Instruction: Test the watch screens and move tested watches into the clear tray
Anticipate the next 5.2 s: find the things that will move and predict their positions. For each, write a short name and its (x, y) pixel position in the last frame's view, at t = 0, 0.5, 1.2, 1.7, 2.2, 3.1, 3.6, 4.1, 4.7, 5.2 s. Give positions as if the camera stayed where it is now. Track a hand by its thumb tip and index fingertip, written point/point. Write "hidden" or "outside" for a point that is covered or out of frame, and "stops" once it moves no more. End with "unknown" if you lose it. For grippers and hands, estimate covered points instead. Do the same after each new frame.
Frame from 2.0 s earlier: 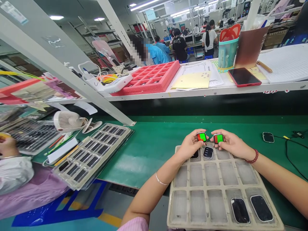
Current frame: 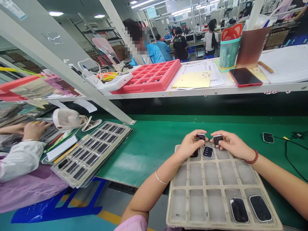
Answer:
silver-framed smartwatch: (201, 137) (201, 136) (201, 131) (204, 138) stops
silver-framed smartwatch: (218, 139) (217, 136) (221, 130) (220, 137) stops
left hand: (206, 142)/(206, 133) (206, 144)/(204, 128) (199, 130)/(205, 130) (208, 143)/(209, 131) (208, 142)/(209, 132) (208, 143)/(209, 133) (207, 143)/(209, 134) (207, 144)/(209, 134) (208, 143)/(209, 134) (207, 146)/(208, 132)
right hand: (217, 144)/(211, 137) (217, 144)/(212, 129) (223, 131)/(215, 131) (217, 145)/(213, 136) (217, 146)/(213, 137) (217, 146)/(212, 138) (216, 144)/(213, 139) (216, 142)/(212, 138) (217, 144)/(212, 138) (218, 147)/(213, 137)

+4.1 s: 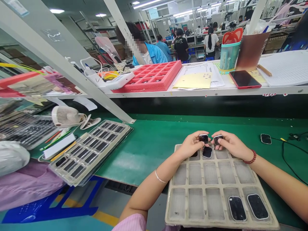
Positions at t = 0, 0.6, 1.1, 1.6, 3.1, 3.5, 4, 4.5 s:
silver-framed smartwatch: (204, 139) (204, 138) (204, 138) (200, 162) (204, 140) (204, 140) (205, 141) (203, 140)
left hand: (207, 144)/(209, 134) (207, 143)/(209, 134) (206, 146)/(208, 133) (190, 171)/(212, 149) (206, 146)/(209, 136) (207, 148)/(210, 134) (208, 147)/(210, 137) (208, 145)/(208, 137)

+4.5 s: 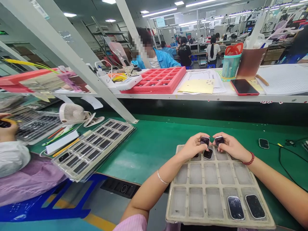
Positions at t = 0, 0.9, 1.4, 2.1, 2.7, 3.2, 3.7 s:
silver-framed smartwatch: (219, 141) (218, 140) (219, 139) (216, 140) (216, 143) (212, 139) (214, 139)
left hand: (209, 146)/(209, 139) (206, 145)/(208, 134) (207, 140)/(209, 131) (208, 142)/(208, 132) (209, 143)/(209, 134) unknown
right hand: (218, 146)/(213, 139) (217, 145)/(212, 136) (220, 138)/(212, 132) (218, 140)/(211, 137) (217, 142)/(211, 138) (212, 142)/(209, 137) (213, 141)/(210, 136)

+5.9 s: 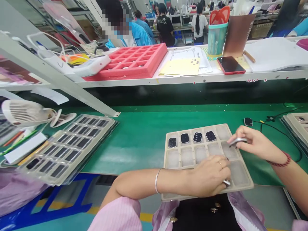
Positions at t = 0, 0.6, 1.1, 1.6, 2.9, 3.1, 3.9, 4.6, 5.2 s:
silver-framed smartwatch: (226, 182) (189, 120) (190, 121) (192, 123) stops
silver-framed smartwatch: (238, 141) (203, 121) (203, 122) (206, 120) (205, 120) (204, 121) (208, 122) stops
left hand: (226, 188)/(225, 180) (188, 119)/(190, 112) (190, 121)/(193, 115) (192, 121)/(195, 116) (192, 128)/(193, 117) (191, 128)/(193, 117) (193, 130)/(196, 120) (193, 130)/(195, 119) (195, 131)/(195, 117)
right hand: (233, 145)/(238, 143) (205, 119)/(199, 114) (203, 121)/(199, 116) (206, 117)/(200, 114) (203, 124)/(200, 115) (204, 120)/(200, 114) (204, 122)/(202, 118) (203, 129)/(200, 118) (203, 128)/(200, 118)

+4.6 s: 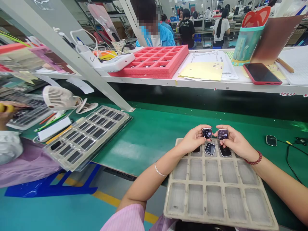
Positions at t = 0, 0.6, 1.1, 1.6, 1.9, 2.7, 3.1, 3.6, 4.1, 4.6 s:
left hand: (208, 142)/(211, 129) (210, 143)/(211, 127) (212, 138)/(211, 126) (209, 132)/(211, 131) (210, 140)/(211, 128) stops
right hand: (220, 142)/(216, 128) (220, 141)/(217, 129) (218, 138)/(217, 127) (221, 134)/(216, 132) (219, 140)/(216, 129) stops

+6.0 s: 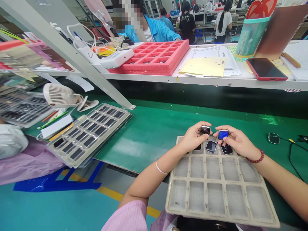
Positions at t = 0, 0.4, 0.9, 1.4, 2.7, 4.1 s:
silver-framed smartwatch: (223, 135) (223, 135) (225, 136) (225, 133) (228, 134) (226, 128)
left hand: (210, 136)/(211, 127) (212, 134)/(211, 130) (209, 129)/(211, 130) (212, 135)/(212, 128) (210, 130)/(214, 128) (211, 137)/(210, 120)
right hand: (221, 137)/(215, 130) (221, 135)/(215, 131) (221, 135)/(217, 135) (221, 138)/(218, 129) (222, 137)/(220, 134) (223, 136)/(221, 119)

